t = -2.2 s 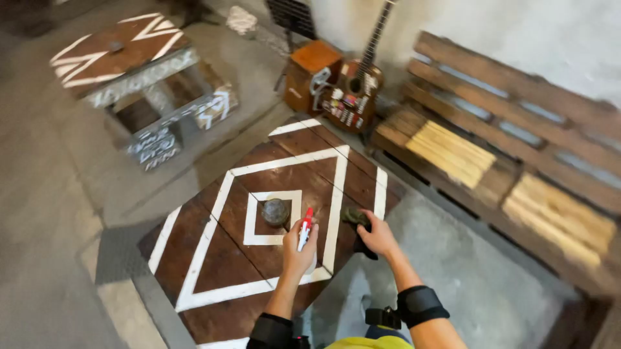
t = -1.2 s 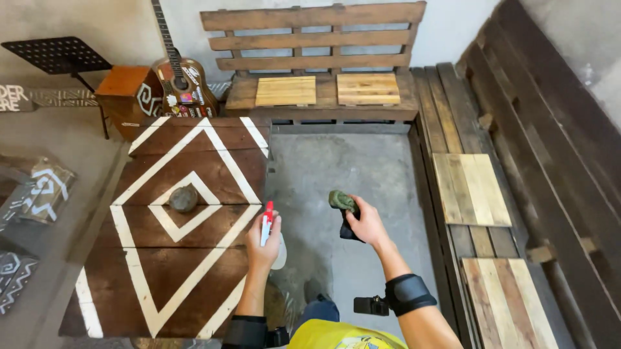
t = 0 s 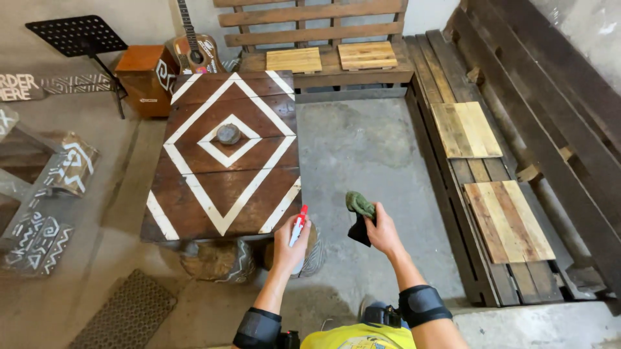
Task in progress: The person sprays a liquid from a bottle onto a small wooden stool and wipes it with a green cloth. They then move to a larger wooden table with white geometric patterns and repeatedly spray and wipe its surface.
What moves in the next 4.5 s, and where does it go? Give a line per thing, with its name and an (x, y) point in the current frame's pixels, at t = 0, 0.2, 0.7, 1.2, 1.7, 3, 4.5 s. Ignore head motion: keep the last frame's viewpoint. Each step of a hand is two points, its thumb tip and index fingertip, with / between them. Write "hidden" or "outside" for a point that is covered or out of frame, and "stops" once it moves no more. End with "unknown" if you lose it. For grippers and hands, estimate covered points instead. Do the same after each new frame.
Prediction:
spray bottle with red nozzle: (298, 230) (294, 236) (303, 263) (339, 287) (323, 319) outside outside
green cloth: (360, 211) (354, 217) (371, 238) (395, 257) (389, 274) outside outside
left hand: (308, 223)/(306, 218) (304, 229)/(303, 225) (313, 252)/(309, 248) (349, 276)/(346, 272) (335, 309)/(331, 304) outside outside
right hand: (366, 215)/(367, 205) (360, 220)/(362, 210) (379, 243)/(380, 232) (404, 262)/(404, 250) (397, 281)/(399, 268) outside outside

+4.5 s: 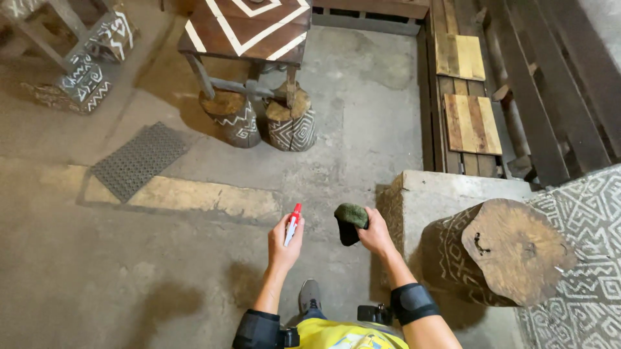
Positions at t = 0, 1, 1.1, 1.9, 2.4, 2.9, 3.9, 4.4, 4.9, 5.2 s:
spray bottle with red nozzle: (291, 229) (388, 296) (386, 301) (391, 301) (424, 298) (487, 262) (500, 235) (507, 226) (509, 212) (506, 209)
green cloth: (350, 220) (422, 274) (419, 276) (418, 272) (462, 286) (519, 264) (552, 261) (554, 260) (541, 248) (545, 242)
left hand: (301, 219)/(299, 220) (403, 290)/(398, 286) (402, 293)/(397, 286) (406, 297)/(400, 288) (442, 296)/(436, 285) (505, 264)/(496, 258) (515, 257)/(493, 238) (524, 246)/(497, 231) (526, 232)/(511, 215) (521, 225)/(505, 212)
right hand: (358, 223)/(357, 210) (425, 287)/(440, 245) (421, 294)/(424, 253) (427, 285)/(422, 264) (474, 303)/(476, 277) (521, 264)/(538, 259) (553, 260)/(573, 261) (556, 259)/(572, 260) (541, 247)/(560, 249) (544, 242)/(564, 244)

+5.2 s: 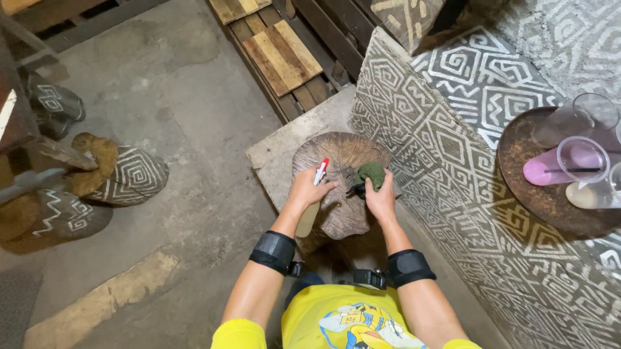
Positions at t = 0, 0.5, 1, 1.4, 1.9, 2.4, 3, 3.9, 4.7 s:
spray bottle with red nozzle: (319, 175) (301, 180) (300, 185) (296, 180) (296, 174) (301, 164) (303, 157) (258, 181) (312, 170)
green cloth: (370, 176) (372, 168) (363, 165) (347, 160) (321, 154) (328, 151) (361, 151) (300, 166) (340, 151)
left hand: (337, 185)/(322, 176) (318, 175)/(307, 168) (308, 176)/(303, 173) (303, 172)/(299, 167) (303, 167)/(300, 163) (308, 157)/(305, 154) (312, 149)/(307, 146) (264, 169)/(262, 165) (320, 162)/(314, 156)
right hand: (368, 179)/(384, 168) (364, 173)/(386, 156) (351, 180)/(365, 161) (336, 177)/(345, 154) (315, 174)/(311, 151) (324, 170)/(324, 147) (349, 164)/(365, 148) (295, 188)/(289, 165) (335, 171)/(335, 148)

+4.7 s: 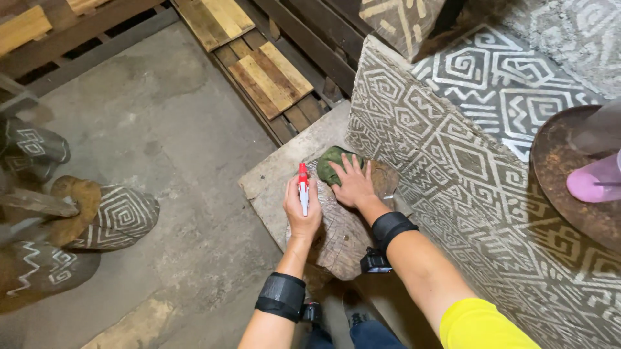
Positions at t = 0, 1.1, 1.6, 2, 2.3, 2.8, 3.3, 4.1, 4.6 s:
spray bottle with red nozzle: (304, 191) (262, 231) (255, 237) (283, 225) (305, 225) (317, 237) (297, 245) (322, 255) (299, 248)
green cloth: (337, 164) (326, 190) (298, 209) (327, 204) (348, 192) (380, 184) (395, 196) (391, 214) (372, 217)
left hand: (313, 181)/(305, 174) (270, 216)/(266, 213) (263, 224)/(261, 221) (294, 212)/(291, 210) (317, 212)/(313, 207) (329, 225)/(326, 223) (312, 234)/(306, 232) (337, 263)/(323, 256) (318, 252)/(307, 243)
right hand: (334, 187)/(331, 161) (317, 213)/(319, 187) (297, 233)/(286, 210) (327, 226)/(321, 201) (349, 214)/(346, 189) (381, 201)/(384, 181) (389, 203)/(405, 186) (385, 218)/(403, 208) (364, 227)/(381, 208)

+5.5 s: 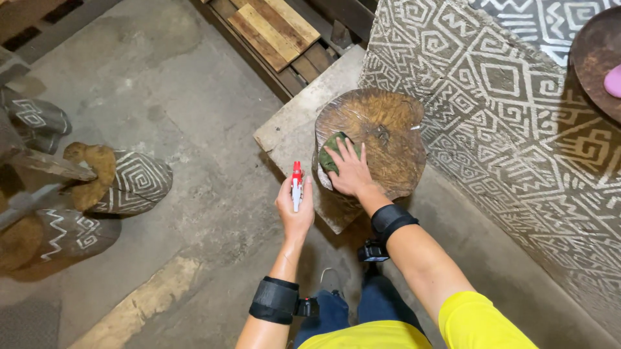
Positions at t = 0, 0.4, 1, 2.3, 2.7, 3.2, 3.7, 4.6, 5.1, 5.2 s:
spray bottle with red nozzle: (296, 189) (309, 180) (316, 152) (318, 179) (315, 194) (326, 196) (357, 199) (316, 204) (295, 210) (290, 214)
green cloth: (335, 151) (328, 166) (360, 150) (369, 155) (340, 169) (346, 182) (383, 173) (357, 173) (318, 179) (312, 188)
left hand: (308, 178)/(303, 174) (320, 170)/(316, 166) (328, 140)/(323, 140) (330, 166)/(326, 164) (328, 184)/(321, 180) (337, 186)/(333, 181) (368, 186)/(362, 181) (324, 192)/(319, 188) (305, 200)/(301, 198) (299, 204)/(295, 200)
right hand: (330, 174)/(326, 147) (333, 190)/(319, 170) (364, 171)/(357, 144) (360, 177)/(362, 149) (337, 193)/(324, 169) (348, 208)/(335, 184) (392, 196)/(377, 171) (349, 197)/(344, 168) (317, 196)/(306, 175) (315, 198)/(308, 175)

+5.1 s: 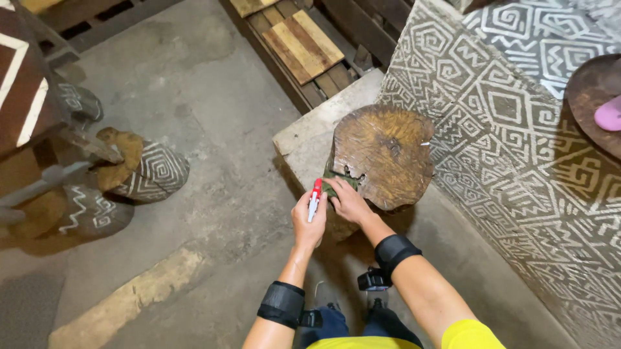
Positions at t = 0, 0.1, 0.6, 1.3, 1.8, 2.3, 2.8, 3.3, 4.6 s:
spray bottle with red nozzle: (313, 204) (309, 205) (298, 237) (402, 310) outside outside outside outside outside
green cloth: (335, 183) (328, 190) (358, 206) (423, 251) (439, 297) (435, 326) outside outside outside
left hand: (324, 194)/(320, 193) (319, 197)/(315, 194) (309, 229)/(303, 222) (417, 298)/(406, 288) (451, 348)/(438, 340) outside outside outside outside
right hand: (332, 199)/(324, 178) (330, 200)/(327, 177) (343, 222)/(361, 194) (433, 267)/(425, 245) (456, 306)/(444, 282) (450, 336)/(437, 312) outside/(420, 347) outside outside

